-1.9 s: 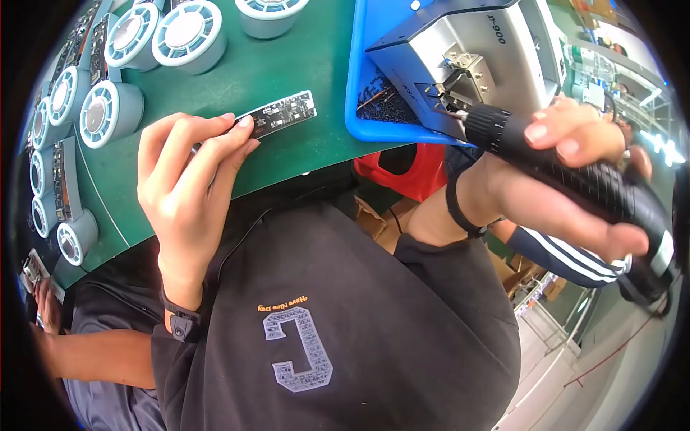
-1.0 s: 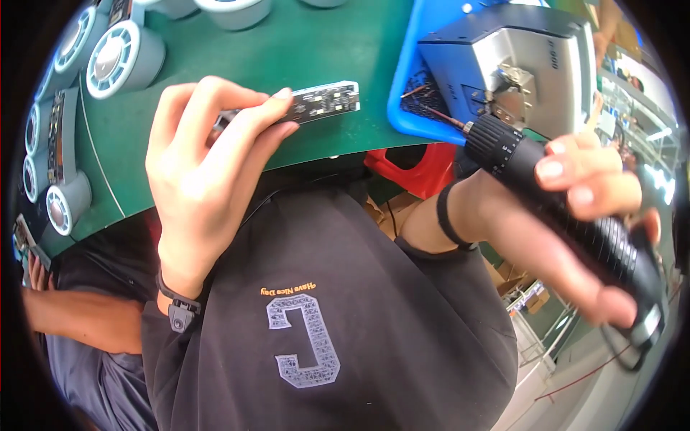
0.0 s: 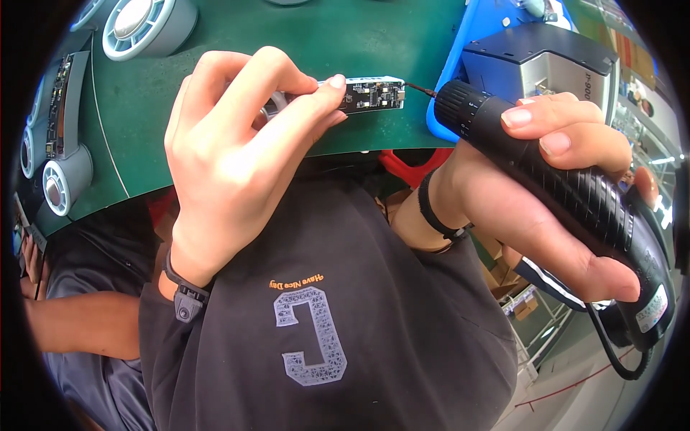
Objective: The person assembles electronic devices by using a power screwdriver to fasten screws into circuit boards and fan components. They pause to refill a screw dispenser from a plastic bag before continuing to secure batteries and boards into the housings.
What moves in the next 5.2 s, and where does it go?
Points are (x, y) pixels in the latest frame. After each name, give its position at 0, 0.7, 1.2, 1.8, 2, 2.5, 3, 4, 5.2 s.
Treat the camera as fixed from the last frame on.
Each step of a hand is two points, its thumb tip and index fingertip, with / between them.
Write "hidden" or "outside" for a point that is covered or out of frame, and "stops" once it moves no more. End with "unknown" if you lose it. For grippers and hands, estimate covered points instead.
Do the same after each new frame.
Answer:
black electric screwdriver: (555, 178) (543, 229) (516, 259) (488, 315) (496, 291) (562, 199) (562, 162) (607, 234) (553, 222)
light blue fan housing with circuit board: (343, 96) (317, 110) (317, 96) (319, 103) (331, 94) (353, 95) (355, 98) (344, 92) (348, 100)
left hand: (313, 106)/(338, 82) (349, 144)/(359, 107) (337, 166)/(351, 147) (332, 192)/(345, 176) (338, 161)/(351, 134) (325, 107)/(335, 87) (325, 109)/(340, 83) (332, 104)/(339, 86) (326, 111)/(338, 87)
right hand: (597, 331)/(637, 158) (589, 367)/(643, 272) (560, 394)/(611, 315) (516, 403)/(549, 376) (526, 404)/(576, 358) (585, 339)/(645, 189) (594, 316)/(653, 154) (614, 330)/(654, 243) (587, 352)/(636, 192)

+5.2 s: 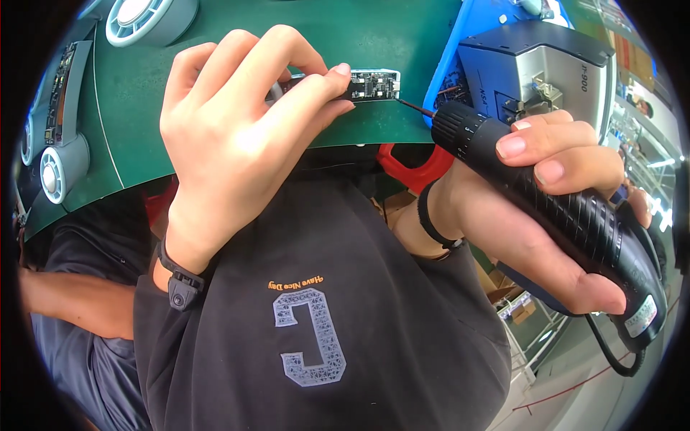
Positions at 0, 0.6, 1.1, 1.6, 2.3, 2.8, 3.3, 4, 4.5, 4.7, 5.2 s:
black electric screwdriver: (555, 205) (548, 199) (595, 256) (604, 205) (581, 264) (545, 244) (429, 243) (473, 254) (403, 206) (404, 204) (360, 79)
light blue fan housing with circuit board: (349, 86) (356, 85) (358, 89) (348, 83) (307, 100) (347, 79) (293, 82) (248, 85) (309, 66) (278, 60) (246, 70)
left hand: (326, 98)/(340, 72) (330, 99)/(345, 70) (339, 101)/(350, 79) (333, 96)/(341, 76) (295, 114)/(300, 95) (326, 99)/(347, 70) (285, 98)/(310, 61) (254, 92)/(272, 54) (285, 84)/(312, 43) (259, 81)/(283, 35) (373, 206)/(390, 196)
right hand: (595, 336)/(636, 173) (578, 323)/(623, 165) (595, 352)/(641, 278) (632, 313)/(657, 221) (581, 358)/(634, 276) (576, 308)/(611, 237) (478, 260)/(539, 190) (483, 266)/(480, 213) (397, 233)/(460, 184) (378, 224)/(439, 178) (352, 98)/(413, 72)

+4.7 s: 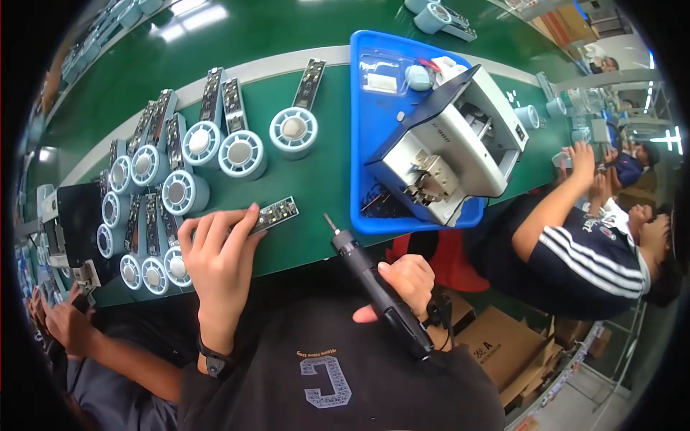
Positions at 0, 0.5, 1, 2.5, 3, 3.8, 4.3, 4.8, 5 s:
black electric screwdriver: (379, 293) (331, 217) (330, 177) (338, 171) stops
light blue fan housing with circuit board: (259, 221) (242, 230) stops
left hand: (255, 232)/(256, 208) (350, 299)/(352, 288) (346, 260)/(358, 249) (327, 268)/(356, 255) (327, 270)/(354, 258) (330, 274)/(358, 262) (327, 276)/(357, 264) (325, 271)/(356, 258) (329, 269)/(357, 258)
right hand: (349, 309)/(375, 266) (321, 229)/(344, 200) (319, 270)/(344, 232) outside outside outside outside outside outside

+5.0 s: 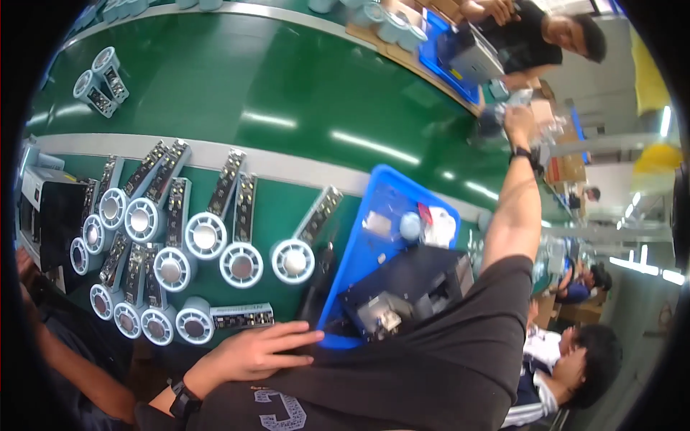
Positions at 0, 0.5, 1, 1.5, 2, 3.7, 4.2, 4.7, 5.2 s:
clear plastic bag of black screws: (492, 123) (532, 133) outside (468, 378) (472, 308) (462, 295) (462, 306) (465, 330) (466, 346)
left hand: (283, 358)/(310, 358) (293, 358)/(313, 353) outside/(375, 375) (494, 276)/(496, 218) (470, 264)/(480, 217) (475, 241)/(480, 196) (490, 250)/(501, 204) (494, 268)/(513, 212) (504, 269)/(535, 218)
right hand: (502, 100)/(507, 107) (563, 102)/(563, 120) outside (552, 321)/(540, 311) (495, 272)/(473, 272) (515, 272)/(486, 239) (478, 286)/(482, 255) (464, 303)/(491, 260) (448, 322)/(482, 283)

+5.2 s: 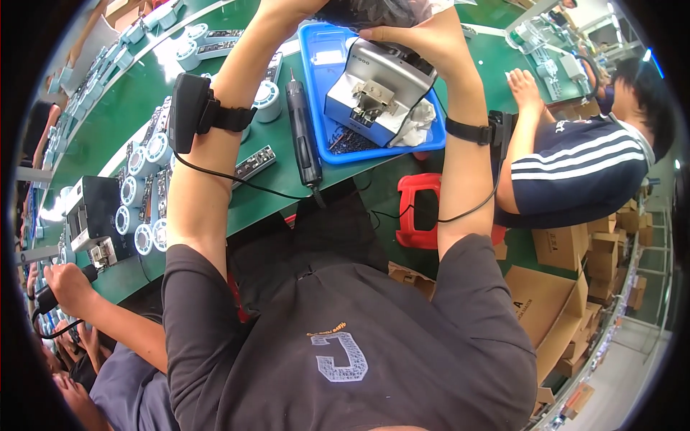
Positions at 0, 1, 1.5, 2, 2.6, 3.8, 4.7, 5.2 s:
clear plastic bag of black screws: (369, 11) (355, 14) (358, 12) (370, 12) (358, 15) (345, 5) (354, 5) (350, 10)
right hand: (374, 32)/outside (375, 34)/outside (371, 32)/outside (380, 35)/(393, 29) (379, 33)/(394, 31) (384, 22)/(388, 22) (407, 20)/(409, 18) (400, 30)/(404, 18)

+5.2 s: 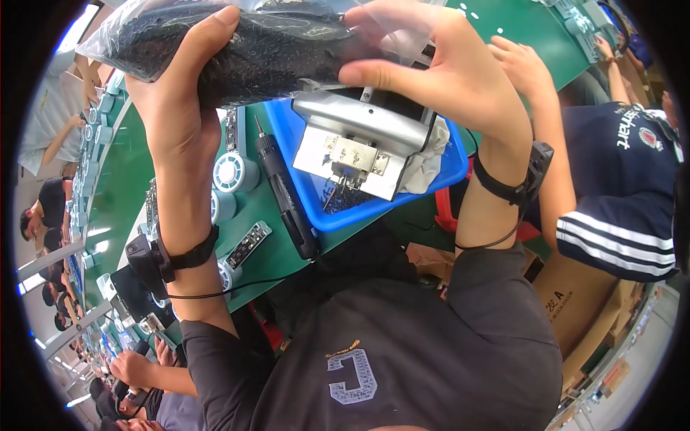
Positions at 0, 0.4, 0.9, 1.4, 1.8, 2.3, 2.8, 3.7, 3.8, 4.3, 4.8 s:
clear plastic bag of black screws: (264, 52) (265, 47) (234, 55) (227, 61) (224, 61) (221, 61) (228, 74) (226, 87) (229, 75) outside (320, 13)
left hand: (199, 31)/(200, 15) (211, 15)/outside (184, 26)/(168, 12) (179, 35)/(160, 23) (179, 37)/(142, 25) (173, 46)/(157, 38) (201, 48)/(184, 43) (186, 100)/(216, 67) (194, 133)/(215, 102) (313, 279)/(312, 274) (306, 278)/(302, 277)
right hand: (348, 63)/(356, 25) (342, 53)/(354, 33) (308, 63)/(306, 32) (315, 51)/(296, 20) (312, 56)/(285, 15) (305, 35)/(280, 11) (272, 5)/(313, 40) outside outside unknown

